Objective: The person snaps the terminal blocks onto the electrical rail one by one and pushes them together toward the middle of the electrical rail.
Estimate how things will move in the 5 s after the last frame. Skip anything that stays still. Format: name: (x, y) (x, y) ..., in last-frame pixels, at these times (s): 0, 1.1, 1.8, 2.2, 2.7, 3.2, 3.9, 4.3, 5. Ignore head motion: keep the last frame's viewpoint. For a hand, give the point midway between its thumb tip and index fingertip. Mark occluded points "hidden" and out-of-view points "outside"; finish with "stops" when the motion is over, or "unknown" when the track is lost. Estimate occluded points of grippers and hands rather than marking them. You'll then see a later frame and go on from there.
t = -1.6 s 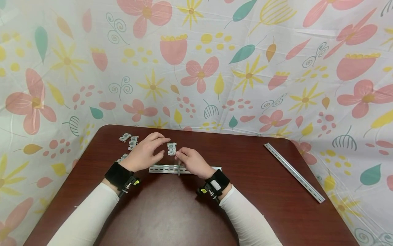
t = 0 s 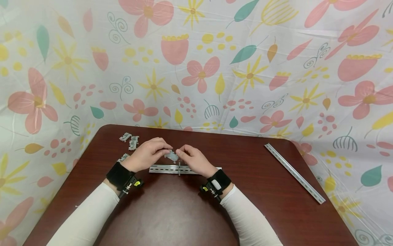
gray terminal block: (172, 156) (172, 161) (183, 154) (185, 157) (185, 162) (186, 162) stops
left hand: (177, 151) (181, 158) (179, 165) (180, 171) stops
right hand: (183, 154) (183, 166) (192, 159) (193, 163) (191, 167) (192, 169) (192, 172) (192, 171) (192, 175)

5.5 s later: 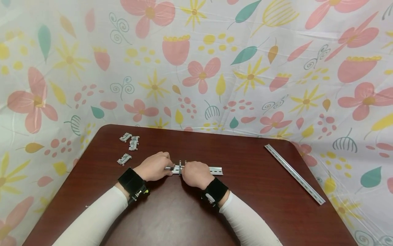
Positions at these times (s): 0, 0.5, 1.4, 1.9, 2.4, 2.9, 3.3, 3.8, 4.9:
gray terminal block: (125, 159) (125, 159) (125, 159) (125, 159) (125, 159) (125, 159) (126, 159) (126, 158) (133, 147)
left hand: (179, 172) (179, 172) (152, 146) (136, 145) (132, 156) (134, 159) (132, 161) (132, 162) (139, 153)

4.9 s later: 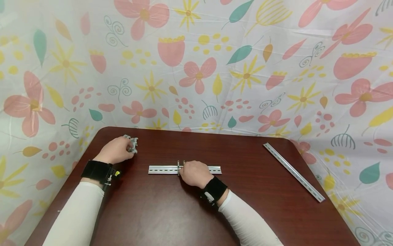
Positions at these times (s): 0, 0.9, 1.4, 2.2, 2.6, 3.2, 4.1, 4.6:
gray terminal block: (131, 148) (144, 148) (156, 151) (166, 154) (170, 158) (174, 157) (178, 148) (177, 147)
left hand: (137, 154) (152, 150) (164, 153) (173, 156) (178, 160) (180, 159) (178, 154) (179, 152)
right hand: (191, 174) (192, 173) (193, 165) (183, 161) (182, 162) (185, 161) (188, 153) (186, 152)

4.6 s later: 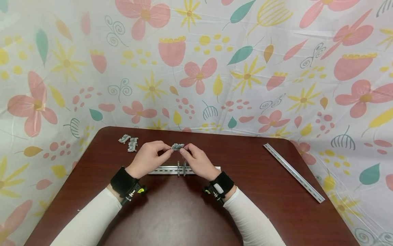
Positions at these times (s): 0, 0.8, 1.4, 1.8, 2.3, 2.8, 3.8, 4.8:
gray terminal block: (177, 147) (179, 148) (183, 149) (188, 149) (191, 155) (192, 159) (191, 163) (190, 165)
left hand: (179, 152) (181, 154) (182, 157) (182, 167) (178, 171) stops
right hand: (187, 152) (187, 150) (190, 151) (197, 151) (200, 155) (199, 162) (199, 166) (197, 170)

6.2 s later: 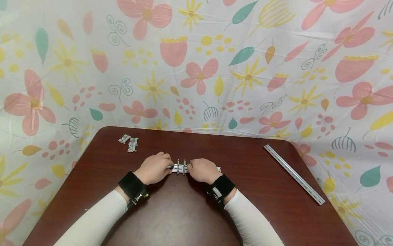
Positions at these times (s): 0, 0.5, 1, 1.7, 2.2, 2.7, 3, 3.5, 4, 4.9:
left hand: (178, 171) (181, 171) (182, 174) (185, 174) (187, 175) (188, 175) (186, 175) (181, 170) (170, 169) (164, 171)
right hand: (197, 169) (199, 165) (199, 167) (196, 169) (196, 169) (195, 169) (195, 169) (200, 167) (208, 167) (217, 172)

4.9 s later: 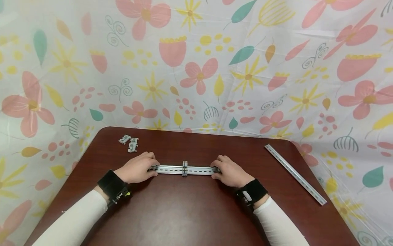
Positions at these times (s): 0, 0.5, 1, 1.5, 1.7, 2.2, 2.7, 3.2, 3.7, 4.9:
slotted metal rail with terminal blocks: (185, 170) (185, 165) (185, 153) (186, 144) (187, 142) (187, 138) stops
gray terminal block: (185, 168) (185, 163) (185, 150) (186, 142) (187, 139) (187, 136) (187, 136) (187, 135) hidden (187, 136)
gray terminal block: (187, 168) (187, 163) (186, 151) (188, 142) (188, 139) (188, 136) (188, 135) (188, 135) hidden (188, 136)
gray terminal block: (183, 168) (183, 163) (184, 150) (185, 142) (186, 139) (185, 136) (186, 136) (186, 135) hidden (186, 136)
left hand: (164, 171) (163, 165) (165, 152) (168, 142) (170, 140) (169, 136) (170, 134) (170, 132) (194, 133) (237, 162)
right hand: (218, 172) (217, 168) (215, 156) (215, 148) (215, 145) (215, 141) (215, 140) (217, 139) (237, 144) (292, 165)

